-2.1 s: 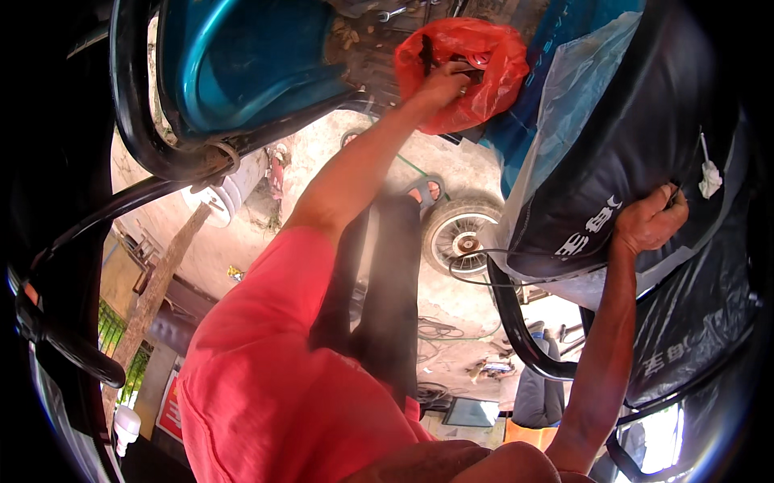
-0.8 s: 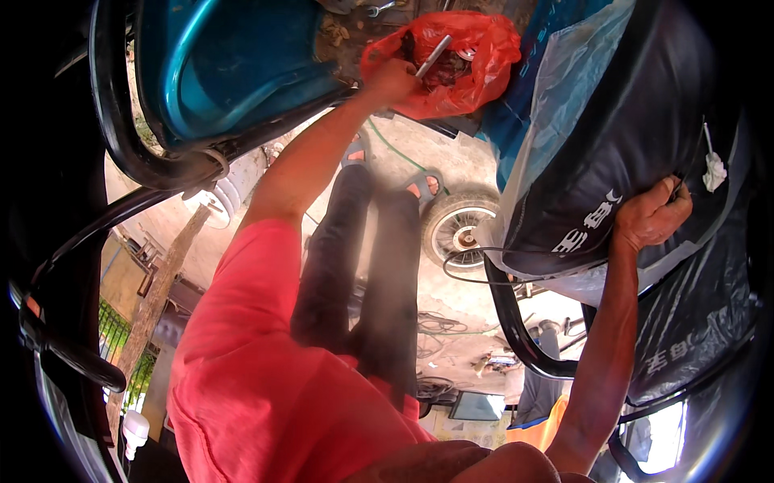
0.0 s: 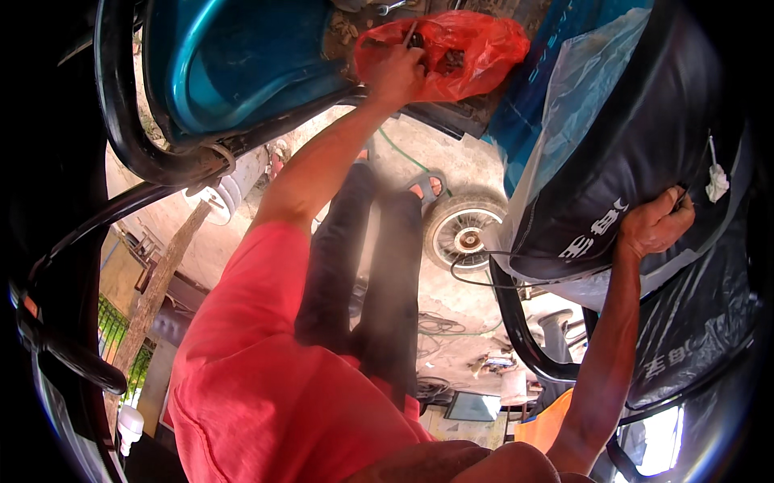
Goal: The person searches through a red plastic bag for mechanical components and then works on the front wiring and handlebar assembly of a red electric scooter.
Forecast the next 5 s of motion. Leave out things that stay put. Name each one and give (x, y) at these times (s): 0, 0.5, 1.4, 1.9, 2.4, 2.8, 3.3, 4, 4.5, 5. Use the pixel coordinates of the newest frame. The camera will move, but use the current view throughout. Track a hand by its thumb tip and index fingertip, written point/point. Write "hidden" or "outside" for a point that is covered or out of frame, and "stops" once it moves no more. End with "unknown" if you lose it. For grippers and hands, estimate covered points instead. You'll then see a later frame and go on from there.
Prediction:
red plastic bag: (447, 56) (456, 50) (458, 66) (461, 67) (457, 68) (460, 64) (460, 64) (461, 66) (467, 64) (462, 56)
dark cylindrical socket: hidden hidden hidden hidden (486, 76) (468, 78) (470, 74) hidden hidden hidden
left hand: (423, 69)/(419, 56) (467, 34)/(462, 15) (469, 74)/(461, 63) (461, 78)/(452, 70) (485, 86)/(477, 70) (469, 90)/(463, 68) (460, 79)/(473, 81) (464, 76)/(458, 66) (469, 28)/(468, 7) (466, 61)/(460, 52)

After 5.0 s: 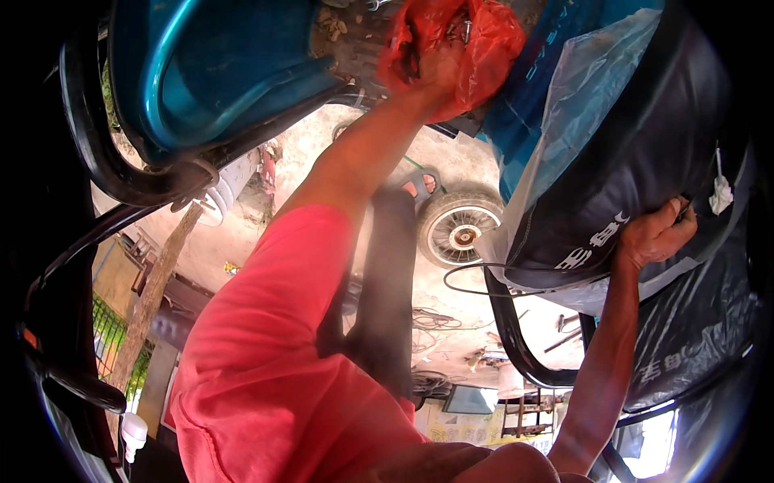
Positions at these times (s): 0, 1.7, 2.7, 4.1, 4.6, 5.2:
red plastic bag: (457, 51) (447, 52) (462, 58) (475, 70) stops
left hand: (461, 56)/(455, 47) (423, 79)/(424, 80) (470, 67)/(471, 59) (489, 17)/(492, 6) (468, 18)/(465, 15) (472, 1)/outside

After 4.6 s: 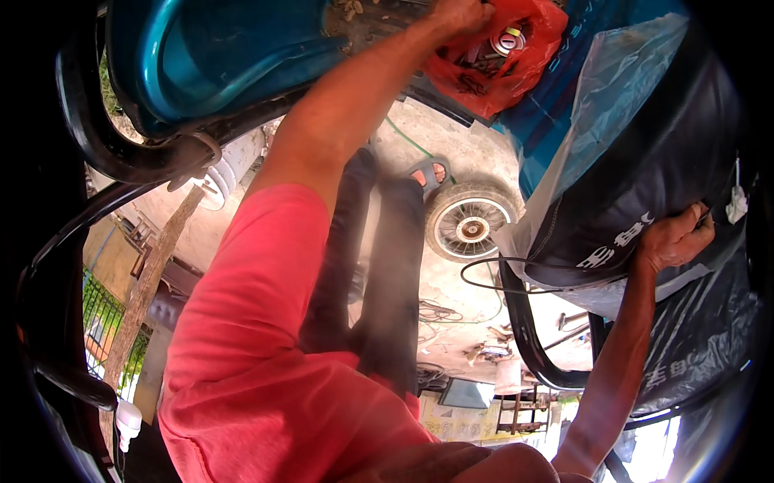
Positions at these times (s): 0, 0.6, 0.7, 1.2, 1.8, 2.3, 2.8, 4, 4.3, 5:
red plastic bag: (498, 56) (503, 55) (505, 60) (494, 50) (506, 61) (504, 61) (491, 42) stops
slim metal tool: hidden hidden hidden hidden hidden hidden (458, 75) (476, 58) (469, 61) (477, 73)
small greenish cylindrical part: hidden hidden hidden hidden hidden hidden hidden (456, 79) (444, 96) (446, 110)
left hand: (491, 5)/(488, 2) outside (515, 19)/(511, 17) (502, 78)/(513, 71) (509, 28)/(503, 30) (506, 32)/(500, 34) (472, 69)/(470, 68) (473, 68)/(483, 70) (467, 84)/(462, 85) (465, 101)/(474, 99)

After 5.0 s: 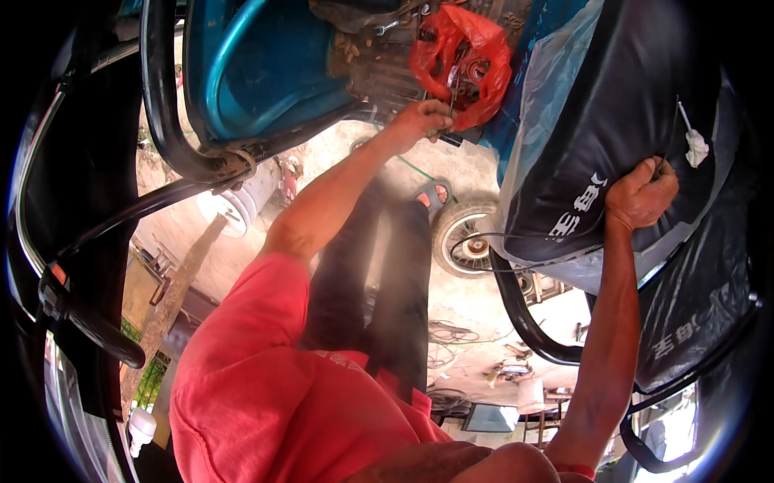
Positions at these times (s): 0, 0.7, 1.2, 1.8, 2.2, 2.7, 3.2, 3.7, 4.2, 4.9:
red plastic bag: (462, 65) (462, 65) (471, 77) (470, 81) (478, 80) (466, 63) stops
slim metal tool: (453, 97) (428, 85) (428, 85) (428, 85) (428, 85) (428, 85) (428, 85) (428, 85) (428, 85) hidden
small greenish cylindrical part: (432, 132) hidden hidden hidden hidden hidden (414, 122) hidden hidden hidden
thin black cable: (501, 266) (500, 266) (495, 269) (496, 270) (495, 270) (497, 269) (502, 267) (501, 251) (492, 227) (504, 222)
left hand: (447, 121)/(455, 119) (427, 125)/(423, 116) (465, 27)/(467, 23) (462, 18)/(455, 13) (507, 24)/(490, 26) (439, 11)/(441, 19) (416, 111)/(424, 115) (333, 255)/(334, 255) (315, 314)/(317, 315) (309, 327)/(311, 325)
right hand: (649, 157)/(659, 160) (650, 158)/(658, 162) (651, 157)/(662, 161) (653, 157)/(664, 160) (653, 159)/(664, 164) (651, 159)/(662, 163) (649, 157)/(660, 161) (648, 149)/(656, 148) (634, 157)/(645, 149) (561, 190)/(568, 175)

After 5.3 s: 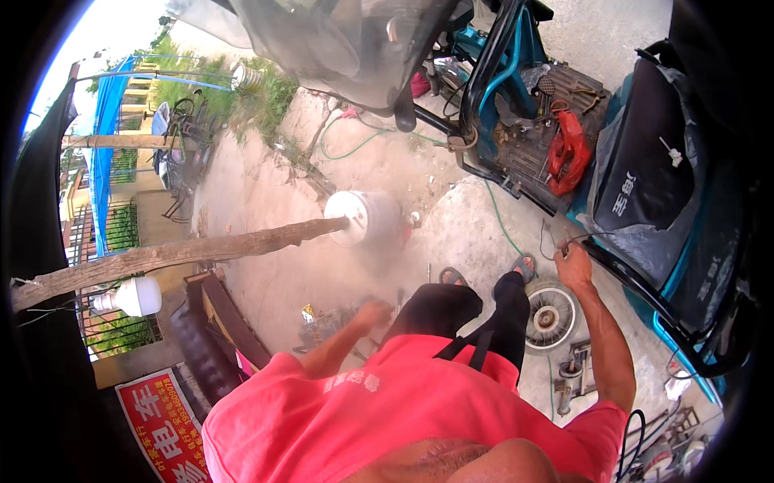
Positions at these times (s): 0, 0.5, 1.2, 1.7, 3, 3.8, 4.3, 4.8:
thin black cable: (559, 245) (531, 289) hidden hidden hidden (302, 139) (290, 118) (281, 134)
left hand: (392, 314)/(390, 314) (367, 331)/(368, 333) (359, 266)/(359, 270) (353, 223)/(354, 223) (300, 120)/(302, 120) (343, 13)/(344, 15) (362, 14)/(364, 16) (354, 37)/(359, 38)
right hand: (560, 252)/(563, 247) (528, 299)/(534, 293) (532, 292)/(533, 296) (494, 234)/(498, 243) (393, 116)/(396, 126) (306, 124)/(305, 127) (291, 120)/(292, 122) (280, 141)/(283, 140)

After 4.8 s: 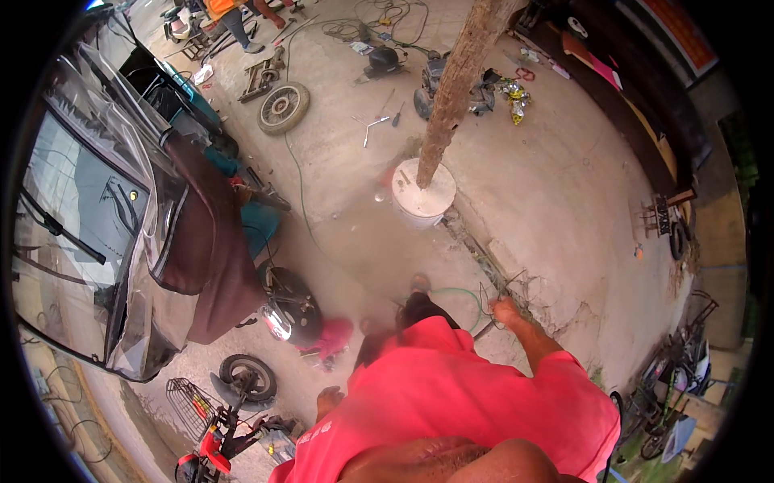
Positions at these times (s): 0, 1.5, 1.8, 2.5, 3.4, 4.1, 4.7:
thin black cable: (489, 316) (525, 339) (554, 328) (613, 303) hidden hidden hidden
wooden folding stool with black woven seat: (659, 215) (659, 215) (659, 215) (659, 215) (659, 215) (649, 215) (663, 191)
left hand: (338, 392)/(337, 388) (423, 224)/(420, 224) (504, 156)/(501, 158) (595, 158)/(590, 158) (654, 205)/(653, 203) (653, 203)/(651, 201) (667, 181)/(667, 175)
right hand: (490, 304)/(490, 306) (521, 341)/(516, 340) (542, 335)/(536, 332) (614, 304)/(609, 301) (651, 278)/(648, 276) (663, 239)/(659, 238) (637, 220)/(633, 220)

